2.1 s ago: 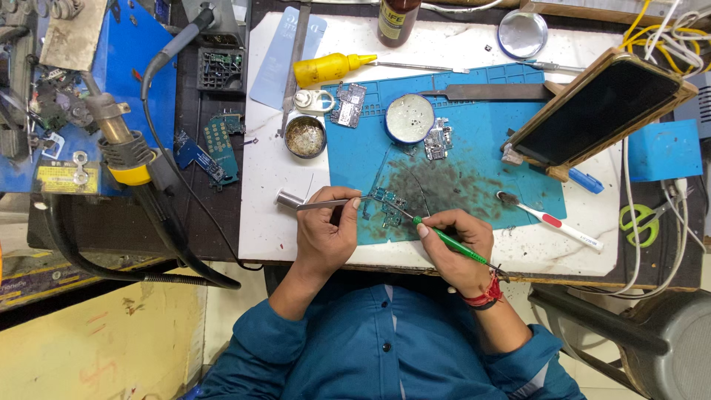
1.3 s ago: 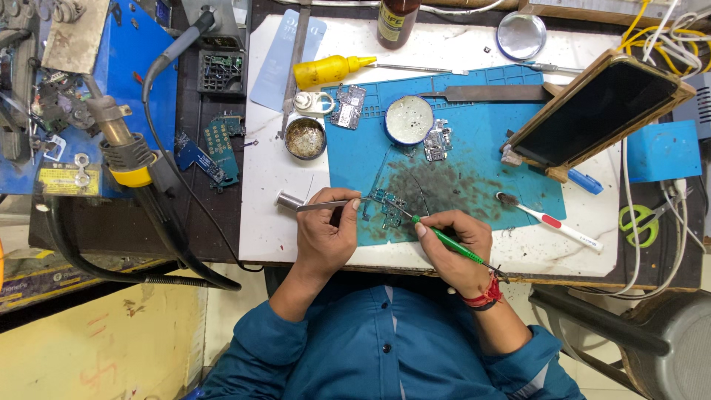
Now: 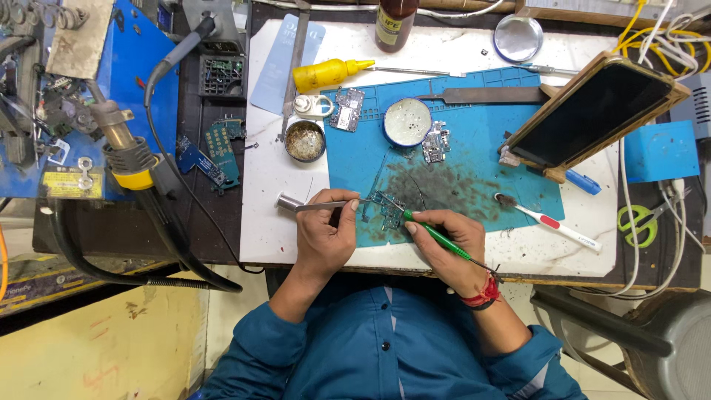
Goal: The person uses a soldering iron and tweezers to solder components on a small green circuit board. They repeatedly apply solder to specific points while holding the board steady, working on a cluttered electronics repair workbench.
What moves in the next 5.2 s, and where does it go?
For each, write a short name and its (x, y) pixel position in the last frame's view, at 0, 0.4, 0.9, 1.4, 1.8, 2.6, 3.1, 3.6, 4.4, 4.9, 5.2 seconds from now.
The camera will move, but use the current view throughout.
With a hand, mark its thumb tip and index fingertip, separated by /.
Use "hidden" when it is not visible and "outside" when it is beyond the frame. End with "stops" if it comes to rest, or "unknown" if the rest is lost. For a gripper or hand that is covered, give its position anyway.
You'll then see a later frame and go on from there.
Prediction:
green-handled soldering iron: (431, 231) (430, 231) (408, 221) (392, 205) (414, 197) (441, 244) (435, 245) stops
metal tweezers: (330, 204) (330, 204) (322, 206) (305, 210) (318, 207) (336, 205) stops
small green circuit board with a long arm: (384, 206) (384, 206) (382, 205) (369, 209) (381, 203) (387, 202) stops
left hand: (354, 199)/(356, 197) (353, 200)/(355, 196) (346, 200)/(346, 195) (329, 201)/(325, 193) (346, 201)/(343, 192) (361, 203)/(361, 200) stops
right hand: (412, 226)/(414, 216) (412, 226)/(414, 216) (395, 229)/(395, 199) (384, 233)/(381, 186) (378, 227)/(404, 179) (428, 239)/(431, 226) (420, 238)/(425, 231) stops

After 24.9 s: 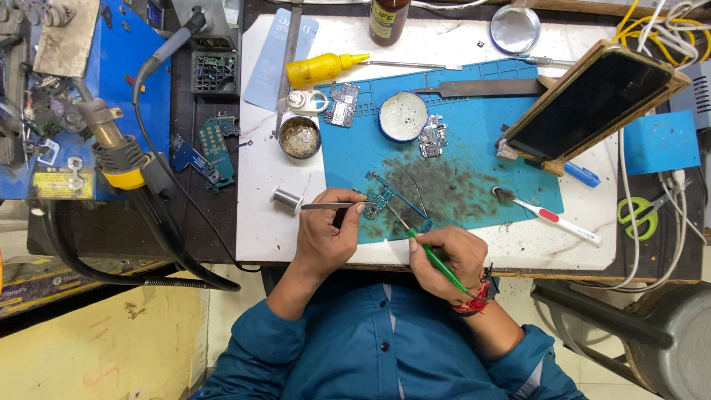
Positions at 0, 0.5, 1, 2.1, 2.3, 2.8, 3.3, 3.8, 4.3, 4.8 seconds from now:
green-handled soldering iron: (428, 250) (429, 248) (426, 248) (422, 247) (420, 250) (420, 250) (432, 247) (425, 242) (398, 210) (436, 212)
metal tweezers: (334, 206) (335, 204) (335, 204) (334, 201) (335, 202) (334, 202) (334, 202) (328, 202) (303, 204) (334, 199)
left hand: (360, 203)/(361, 201) (361, 203)/(361, 199) (360, 201)/(360, 198) (359, 199)/(359, 196) (359, 200)/(359, 197) (359, 200)/(359, 197) (360, 201)/(360, 197) (355, 198)/(355, 195) (326, 195)/(322, 188) (359, 196)/(358, 190)
right hand: (415, 239)/(421, 237) (416, 236)/(423, 234) (411, 237)/(418, 235) (408, 237)/(415, 235) (406, 241)/(413, 239) (406, 241)/(412, 239) (414, 232)/(418, 223) (399, 240)/(407, 217) (378, 213)/(380, 190) (427, 218)/(430, 190)

